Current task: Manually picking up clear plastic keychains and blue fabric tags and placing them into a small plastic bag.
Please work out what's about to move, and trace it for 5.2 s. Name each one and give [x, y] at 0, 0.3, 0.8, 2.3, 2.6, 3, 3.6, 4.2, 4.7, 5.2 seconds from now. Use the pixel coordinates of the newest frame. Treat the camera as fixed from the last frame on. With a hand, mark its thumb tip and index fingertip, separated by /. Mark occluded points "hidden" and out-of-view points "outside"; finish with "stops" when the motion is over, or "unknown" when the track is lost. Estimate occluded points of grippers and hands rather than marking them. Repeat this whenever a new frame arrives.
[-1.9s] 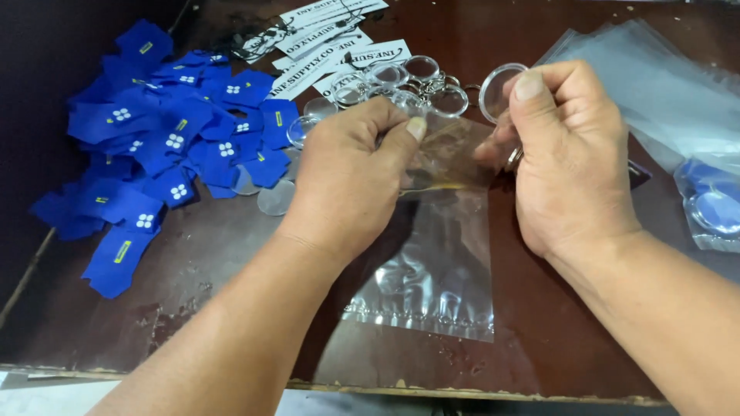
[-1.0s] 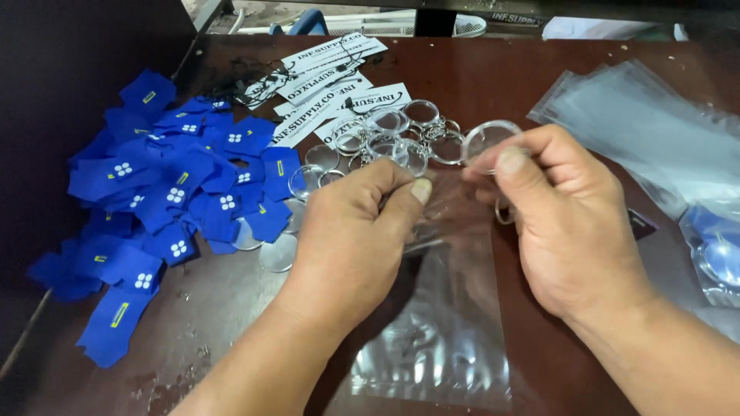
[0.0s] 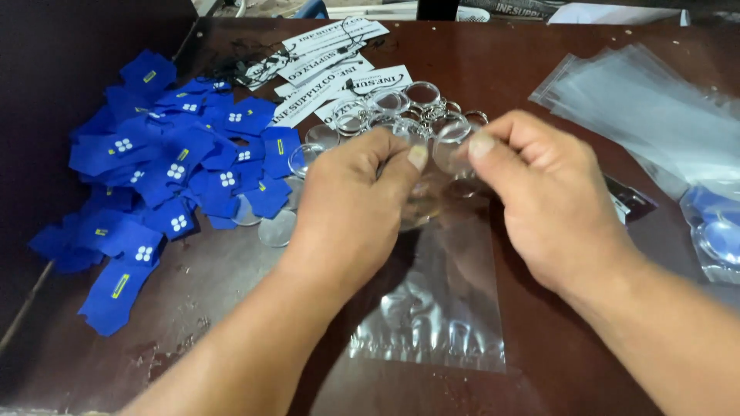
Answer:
small clear plastic bag: [434, 263] [439, 234] [439, 239] [438, 243] [439, 241] [437, 221] [440, 237] [437, 241] [437, 234] [433, 232]
clear round keychain with metal ring: [458, 148] [503, 94] [463, 131] [477, 113] [485, 119] [523, 99] [498, 84] [495, 103] stops
left hand: [418, 152]/[419, 179] [423, 129]/[422, 162] [420, 136]/[417, 163] [423, 143]/[420, 168] [422, 145]/[420, 166] [411, 123]/[400, 153] [425, 138]/[417, 167] [424, 128]/[404, 170] [422, 129]/[408, 169] [431, 125]/[406, 168]
right hand: [476, 140]/[458, 156] [517, 95]/[503, 110] [480, 122]/[464, 136] [486, 116]/[482, 111] [499, 115]/[490, 125] [544, 92]/[537, 104] [520, 79]/[513, 92] [514, 98]/[510, 110] stops

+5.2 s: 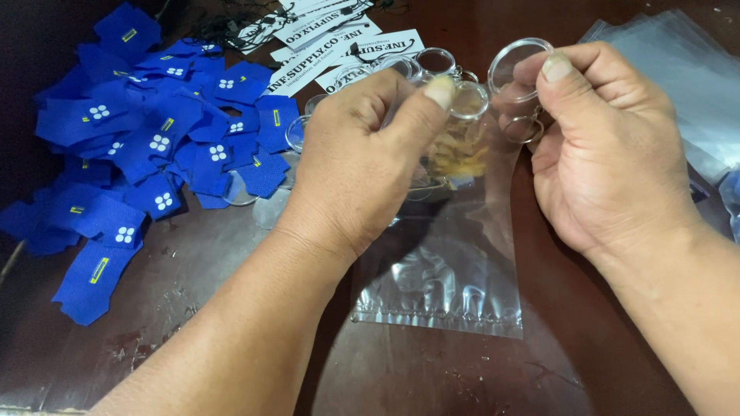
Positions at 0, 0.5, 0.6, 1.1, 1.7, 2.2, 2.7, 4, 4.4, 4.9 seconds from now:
small clear plastic bag: [445, 214] [447, 219] [447, 219] [446, 217] [449, 219] [446, 216] [447, 214] [447, 227] stops
clear round keychain with metal ring: [520, 72] [519, 71] [518, 71] [518, 70] [519, 72] [528, 65] [522, 70] [474, 122] [512, 76] [522, 75]
left hand: [448, 90]/[418, 141] [431, 132]/[438, 130] [430, 129]/[437, 131] [434, 112]/[432, 134] [430, 111]/[425, 139] [434, 111]/[411, 146] [438, 114]/[427, 142] [439, 121]/[430, 146] stops
right hand: [543, 66]/[536, 74] [541, 66]/[531, 76] [540, 66]/[533, 76] [542, 64]/[535, 75] [543, 65]/[532, 76] [553, 60]/[543, 71] [545, 64]/[534, 79] [492, 104]/[481, 109] [534, 75]/[523, 85] [546, 69]/[537, 79]

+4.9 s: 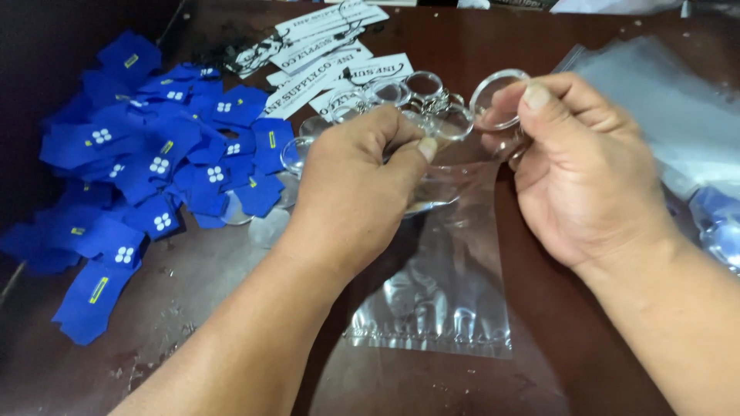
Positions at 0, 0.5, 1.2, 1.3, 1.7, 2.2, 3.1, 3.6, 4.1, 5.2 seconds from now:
small clear plastic bag: [434, 245] [433, 242] [436, 240] [437, 239] [438, 247] [437, 250] [436, 252] [436, 252] [445, 251] [437, 225]
clear round keychain with metal ring: [501, 101] [491, 119] [494, 118] [500, 114] [484, 135] [481, 132] [472, 147] [464, 152] [485, 141] [439, 145]
left hand: [424, 145]/[416, 169] [424, 145]/[421, 166] [425, 147]/[424, 168] [425, 149]/[426, 166] [427, 148]/[423, 169] [427, 149]/[424, 171] [429, 149]/[424, 169] [429, 145]/[430, 163] [434, 144]/[439, 158] [411, 121]/[418, 130]
right hand: [522, 96]/[515, 105] [512, 112]/[500, 118] [514, 111]/[498, 124] [519, 107]/[504, 119] [502, 124]/[486, 134] [502, 122]/[483, 128] [490, 135]/[472, 140] [483, 143]/[466, 145] [506, 123]/[482, 131] [474, 164]/[464, 109]

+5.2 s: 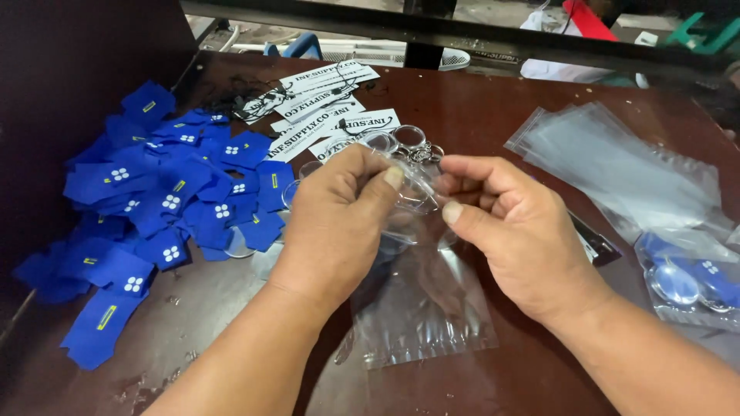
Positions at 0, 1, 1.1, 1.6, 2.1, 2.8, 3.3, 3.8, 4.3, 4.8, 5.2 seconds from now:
small clear plastic bag: [419, 263] [414, 280] [415, 273] [442, 248] [411, 223] [426, 239] [445, 239] [412, 244] [411, 284] [408, 276] [410, 271]
clear round keychain with metal ring: [421, 194] [429, 203] [435, 199] [448, 168] [442, 163] [442, 176] [449, 170] [437, 187] [437, 232] [432, 216] [430, 218]
left hand: [397, 174]/[403, 182] [407, 191]/[407, 200] [405, 189]/[407, 200] [420, 191]/[411, 188] [416, 190]/[400, 174] [409, 192]/[403, 188] [398, 194]/[395, 187] [410, 195]/[409, 194] [418, 202]/[412, 206] [403, 188]/[399, 187] [406, 190]/[403, 190]
right hand: [450, 211]/[442, 165] [422, 188]/[410, 187] [427, 191]/[412, 173] [454, 155]/[460, 139] [448, 155]/[472, 137] [466, 143]/[475, 128] [477, 131]/[481, 109] [463, 146]/[457, 135] [439, 148]/[441, 140] [478, 145]/[420, 177] [453, 146]/[400, 185]

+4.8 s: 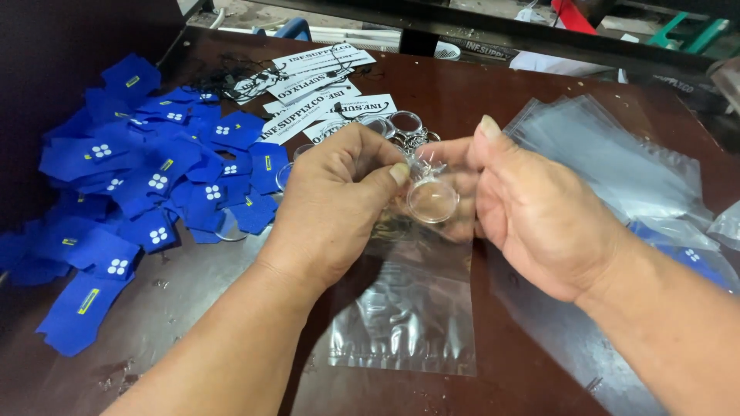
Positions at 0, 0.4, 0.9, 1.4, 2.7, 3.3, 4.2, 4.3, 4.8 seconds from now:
small clear plastic bag: [407, 260] [409, 255] [408, 247] [404, 249] [411, 239] [398, 253] stops
clear round keychain with metal ring: [432, 200] [430, 201] [434, 201] [434, 216] [436, 198] [414, 222] [416, 217] [414, 219] [400, 239]
left hand: [403, 171]/[400, 170] [407, 173]/[404, 172] [400, 170]/[403, 166] [405, 172]/[407, 171] [397, 152]/[396, 166] [392, 150]/[391, 162] stops
right hand: [482, 127]/[420, 161] [456, 127]/[401, 168] [439, 158]/[440, 120] [440, 158]/[434, 182] [467, 140]/[458, 155] [449, 148]/[443, 171] [453, 153]/[460, 150] [451, 155]/[450, 147] [483, 109]/[454, 144]

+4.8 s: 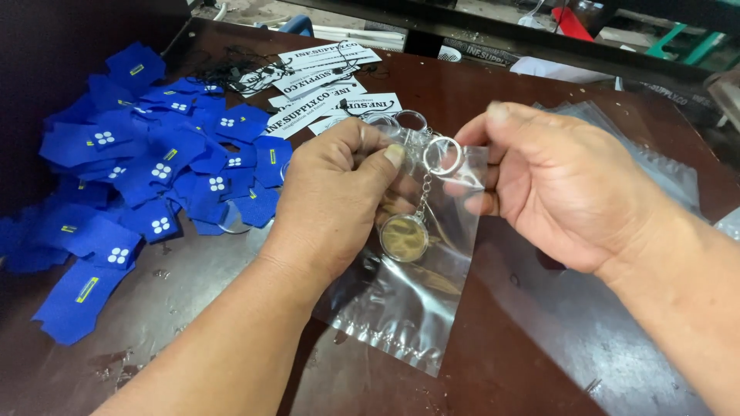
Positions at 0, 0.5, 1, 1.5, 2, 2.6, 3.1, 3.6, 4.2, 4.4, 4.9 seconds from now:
small clear plastic bag: [405, 248] [402, 238] [442, 217] [438, 187] [426, 170] [424, 163] [422, 174] [421, 187] [408, 214] [408, 213] [406, 220]
clear round keychain with metal ring: [405, 236] [403, 231] [433, 181] [397, 249] [384, 242] [391, 245] [381, 247] [388, 260] [386, 285] [377, 288] [369, 291]
left hand: [399, 152]/[399, 158] [394, 145]/[396, 154] [419, 144]/[408, 144] [431, 181]/[409, 168] [405, 162]/[387, 163] [393, 144]/[388, 160] [394, 147]/[395, 154] [391, 136]/[395, 152] [368, 150]/[373, 163] [361, 145]/[366, 161] [367, 152]/[370, 164]
right hand: [492, 107]/[462, 142] [452, 166]/[444, 150] [481, 127]/[480, 122] [507, 93]/[516, 81] [461, 179]/[472, 123] [449, 225]/[438, 194] [446, 224]/[443, 185] [448, 229]/[433, 208] [444, 232]/[429, 209] [452, 230]/[435, 216] [453, 225]/[448, 186]

